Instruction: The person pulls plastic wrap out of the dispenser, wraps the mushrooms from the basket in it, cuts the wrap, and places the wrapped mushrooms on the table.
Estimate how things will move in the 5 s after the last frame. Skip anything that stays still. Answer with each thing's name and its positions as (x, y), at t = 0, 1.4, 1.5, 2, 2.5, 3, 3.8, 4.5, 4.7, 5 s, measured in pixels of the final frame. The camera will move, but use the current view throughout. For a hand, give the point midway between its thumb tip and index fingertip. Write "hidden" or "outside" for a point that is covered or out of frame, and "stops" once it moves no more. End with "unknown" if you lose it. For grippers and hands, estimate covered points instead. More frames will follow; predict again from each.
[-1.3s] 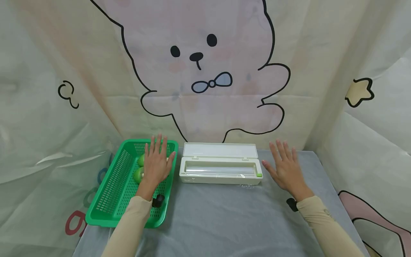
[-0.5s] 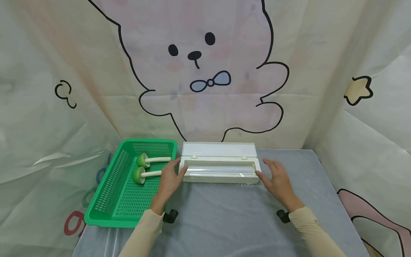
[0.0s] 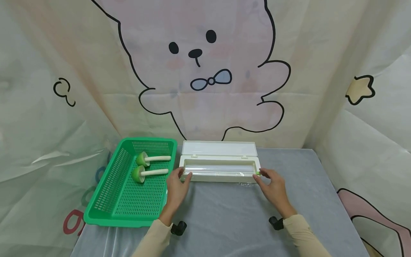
clear plastic wrap sheet: (220, 176) (220, 176) (220, 176) (220, 177) (220, 176) (220, 175) (220, 168) (221, 161) stops
left hand: (190, 172) (192, 178) (191, 178) (194, 178) (192, 175) (193, 174) (189, 160) (188, 152) (187, 150) (187, 148)
right hand: (261, 174) (252, 181) (251, 181) (251, 179) (253, 180) (250, 178) (254, 165) (256, 158) (257, 157) (258, 155)

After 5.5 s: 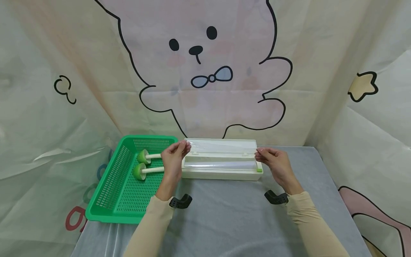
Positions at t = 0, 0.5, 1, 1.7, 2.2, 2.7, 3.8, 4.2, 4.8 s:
clear plastic wrap sheet: (222, 153) (222, 151) (223, 152) (223, 159) (222, 166) (222, 180) (221, 199) stops
left hand: (188, 141) (188, 138) (188, 136) (186, 149) (184, 161) (194, 184) (189, 219) (189, 218) (191, 214)
right hand: (261, 150) (263, 149) (265, 148) (267, 160) (266, 172) (259, 189) (258, 221) (259, 221) (251, 205)

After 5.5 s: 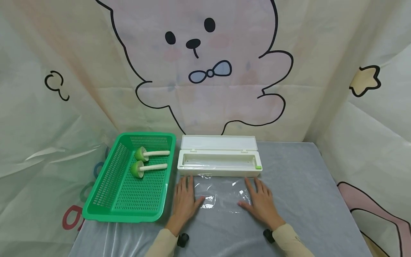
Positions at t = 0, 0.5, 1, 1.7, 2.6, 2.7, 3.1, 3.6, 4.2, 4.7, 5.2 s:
left hand: (200, 187) (200, 185) (200, 183) (200, 184) (201, 185) (203, 183) (183, 163) (145, 153) (135, 159) (135, 163) (137, 166)

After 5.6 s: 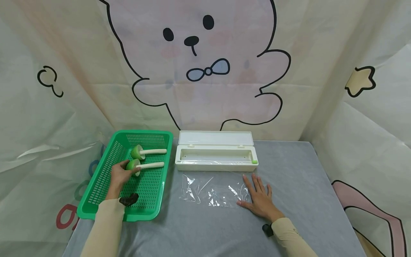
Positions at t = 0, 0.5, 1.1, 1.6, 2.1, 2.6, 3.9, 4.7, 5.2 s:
green-capped mushroom with white stem: (141, 166) (138, 163) (140, 155) (162, 157) (195, 170) (211, 181) (213, 184) (213, 184) (212, 180)
clear plastic wrap sheet: (216, 189) (216, 189) (216, 189) (216, 189) (216, 189) (216, 189) (216, 189) (220, 188) (221, 181)
left hand: (134, 165) (131, 160) (131, 150) (156, 153) (190, 165) (207, 176) (198, 179) (193, 198) (197, 181)

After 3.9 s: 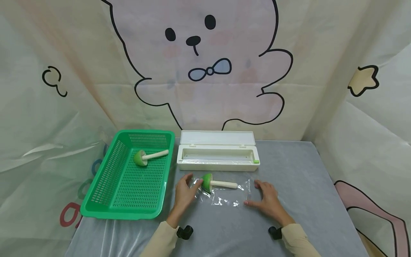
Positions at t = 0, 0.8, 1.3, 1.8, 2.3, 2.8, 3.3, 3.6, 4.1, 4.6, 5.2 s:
green-capped mushroom with white stem: (215, 183) (215, 183) (214, 180) (214, 179) (215, 180) (215, 177) (217, 171) (217, 164) (217, 147) (218, 142) (219, 139)
clear plastic wrap sheet: (221, 192) (222, 188) (223, 180) (222, 178) (221, 178) (221, 176) (221, 171) (222, 166) (221, 153) (221, 150) (222, 149)
left hand: (200, 179) (195, 197) (198, 181) (196, 172) (202, 176) (202, 173) (207, 171) (208, 163) (207, 147) (208, 141) (208, 138)
right hand: (253, 192) (252, 197) (251, 181) (247, 177) (241, 179) (241, 176) (240, 176) (241, 167) (242, 150) (243, 145) (245, 142)

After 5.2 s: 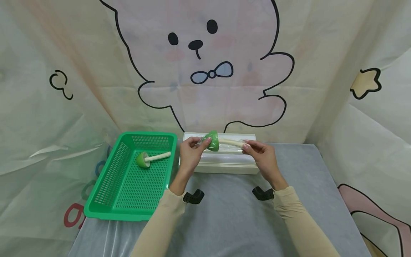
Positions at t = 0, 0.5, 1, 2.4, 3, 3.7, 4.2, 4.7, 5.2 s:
green-capped mushroom with white stem: (220, 141) (221, 146) (222, 164) (222, 182) stops
clear plastic wrap sheet: (223, 151) (223, 153) (224, 166) (224, 182) stops
left hand: (210, 140) (210, 145) (211, 163) (211, 178) (214, 179) (214, 179) (201, 165) stops
right hand: (247, 144) (247, 149) (249, 167) (238, 185) (237, 183) (243, 181) (257, 163) (254, 163) (257, 166)

